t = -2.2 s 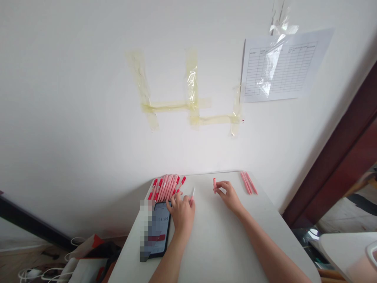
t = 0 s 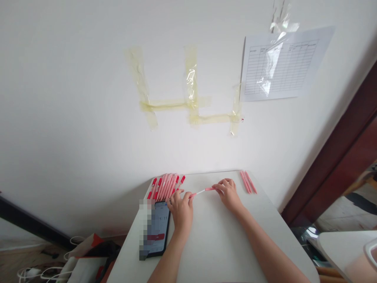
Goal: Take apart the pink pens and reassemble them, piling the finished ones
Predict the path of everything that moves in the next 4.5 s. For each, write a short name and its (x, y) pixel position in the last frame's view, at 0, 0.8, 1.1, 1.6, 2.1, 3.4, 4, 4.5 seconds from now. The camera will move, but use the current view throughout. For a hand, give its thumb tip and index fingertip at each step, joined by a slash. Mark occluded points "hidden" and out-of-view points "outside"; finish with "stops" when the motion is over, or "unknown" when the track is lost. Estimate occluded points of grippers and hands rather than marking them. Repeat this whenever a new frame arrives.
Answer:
right hand: (216, 188)/(211, 187) (213, 191)/(206, 190) stops

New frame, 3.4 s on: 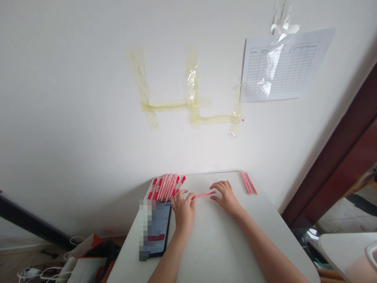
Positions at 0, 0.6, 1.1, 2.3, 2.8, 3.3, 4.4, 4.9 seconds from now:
right hand: (212, 195)/(210, 190) (212, 192)/(210, 192) (212, 193)/(211, 194) (210, 195)/(212, 195) (211, 196)/(211, 191) (211, 194)/(213, 197) (211, 195)/(212, 197) (212, 192)/(212, 193)

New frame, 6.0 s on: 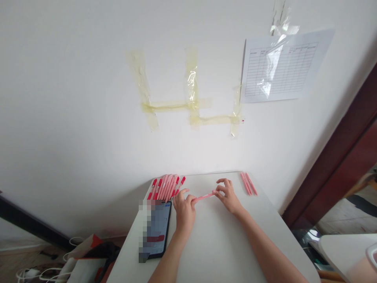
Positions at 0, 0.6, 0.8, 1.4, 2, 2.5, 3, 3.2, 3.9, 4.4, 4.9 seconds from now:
pink pen: (204, 197) (204, 195) (205, 196) (212, 193) (232, 194) (232, 195) (232, 196) (232, 194) (231, 187) (238, 179) (239, 180)
left hand: (193, 199)/(195, 201) (194, 199)/(195, 202) (194, 199)/(195, 203) (203, 204)/(201, 200) (203, 209)/(203, 200) stops
right hand: (213, 191)/(215, 196) (214, 190)/(215, 193) (215, 190)/(215, 194) (222, 181)/(221, 184) (236, 178)/(236, 180) (236, 180)/(237, 184) (236, 181)/(238, 184) (236, 178)/(236, 182) (231, 179)/(230, 177) (240, 177)/(235, 175) (240, 178)/(236, 176)

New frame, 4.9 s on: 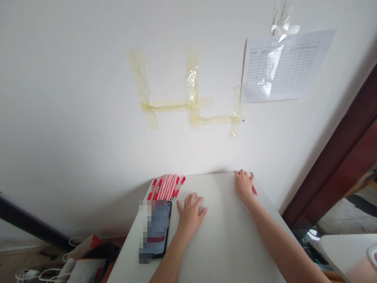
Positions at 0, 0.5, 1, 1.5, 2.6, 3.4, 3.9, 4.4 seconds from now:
pen with red cap and grip: (180, 187) (180, 187) (180, 187) (180, 186) (187, 188) (203, 200) (206, 201) (208, 198)
left hand: (203, 208)/(203, 199) (203, 208)/(203, 199) (204, 209)/(203, 199) (189, 197)/(190, 194) (185, 188)/(187, 188) (197, 205)/(198, 205) (198, 205)/(201, 204) (197, 204)/(198, 202)
right hand: (240, 178)/(236, 176) (223, 183)/(219, 177) (214, 193)/(211, 185) (239, 185)/(234, 183) (246, 185)/(242, 184) (219, 193)/(213, 188) (213, 198)/(210, 199) (217, 194)/(214, 193)

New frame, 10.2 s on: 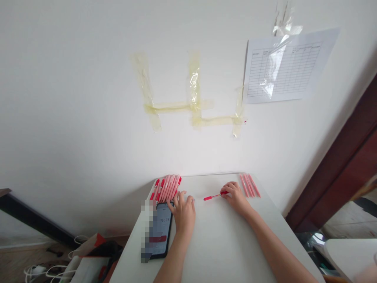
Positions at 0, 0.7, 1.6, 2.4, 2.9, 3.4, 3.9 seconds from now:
left hand: (191, 202)/(193, 201) (191, 202)/(193, 200) (200, 204)/(201, 200) (199, 203)/(202, 202) (198, 203)/(201, 202) (195, 202)/(197, 201) (194, 203)/(196, 202)

